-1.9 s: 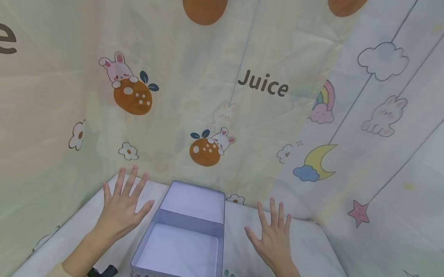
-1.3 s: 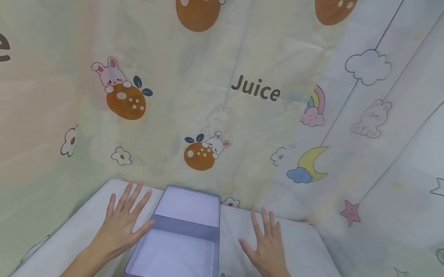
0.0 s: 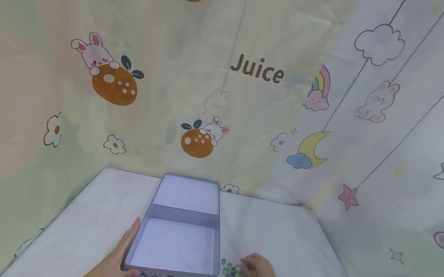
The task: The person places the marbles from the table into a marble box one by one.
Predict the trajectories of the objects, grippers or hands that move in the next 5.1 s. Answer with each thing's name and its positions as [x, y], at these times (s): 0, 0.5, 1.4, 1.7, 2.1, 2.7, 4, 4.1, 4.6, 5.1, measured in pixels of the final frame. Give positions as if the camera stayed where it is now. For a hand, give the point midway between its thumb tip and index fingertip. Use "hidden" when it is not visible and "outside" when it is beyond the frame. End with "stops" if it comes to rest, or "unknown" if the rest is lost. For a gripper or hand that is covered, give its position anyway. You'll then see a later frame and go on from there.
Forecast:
teal glass marble: hidden hidden hidden [242, 262] [238, 246] [214, 230] [169, 242] [168, 242] [166, 240] [160, 244]
right hand: [241, 269] outside unknown

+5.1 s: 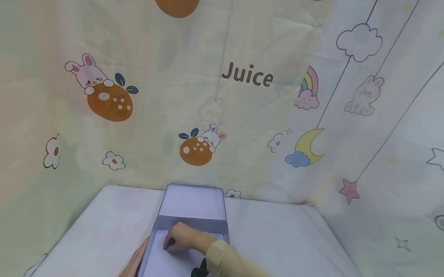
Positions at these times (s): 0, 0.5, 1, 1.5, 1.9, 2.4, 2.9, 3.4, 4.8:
right hand: [166, 253] [170, 241] [201, 237] [242, 258] [248, 271] [246, 275] stops

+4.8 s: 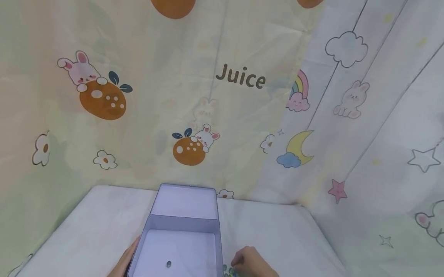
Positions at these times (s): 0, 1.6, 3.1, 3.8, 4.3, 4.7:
clear gray glass marble: [232, 264] [228, 242] [185, 252] [181, 252] stops
right hand: [235, 272] [229, 246] [186, 254] [183, 254] [187, 242] [214, 245]

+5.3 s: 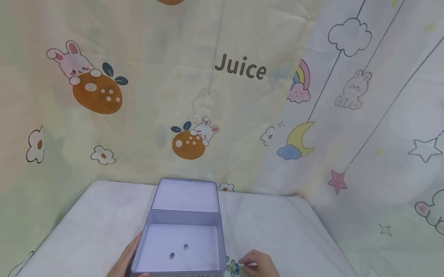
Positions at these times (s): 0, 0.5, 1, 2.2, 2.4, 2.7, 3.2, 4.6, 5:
yellow-green glass marble: hidden hidden hidden hidden hidden [246, 271] [249, 272] [222, 246] [202, 249]
right hand: [242, 269] [242, 274] [242, 273] [243, 260] [242, 260] [242, 261] [244, 260] [209, 236] [199, 244]

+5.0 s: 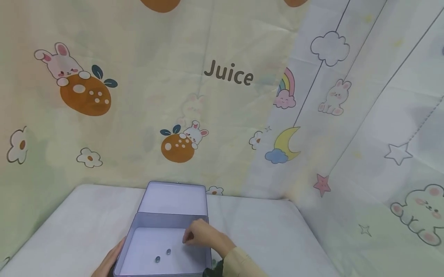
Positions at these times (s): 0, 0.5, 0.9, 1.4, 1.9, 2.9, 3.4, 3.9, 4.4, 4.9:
yellow-green glass marble: [185, 242] [175, 246] [172, 243] [156, 254] stops
dark blue glass marble: hidden hidden hidden hidden hidden hidden hidden [221, 265] [210, 236] [181, 236]
right hand: [186, 246] [179, 251] [176, 250] [186, 236] [223, 265] unknown

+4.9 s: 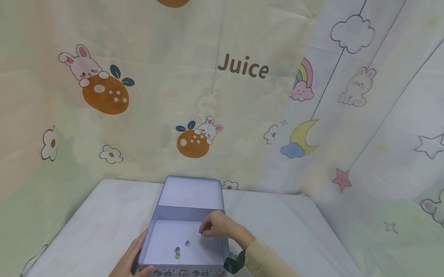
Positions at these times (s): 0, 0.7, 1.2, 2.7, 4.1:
dark blue glass marble: [201, 232] [190, 233] [177, 247] stops
blue-green glass marble: hidden hidden hidden [236, 258] [193, 238]
right hand: [203, 236] [197, 239] [200, 233] [239, 262] [195, 239]

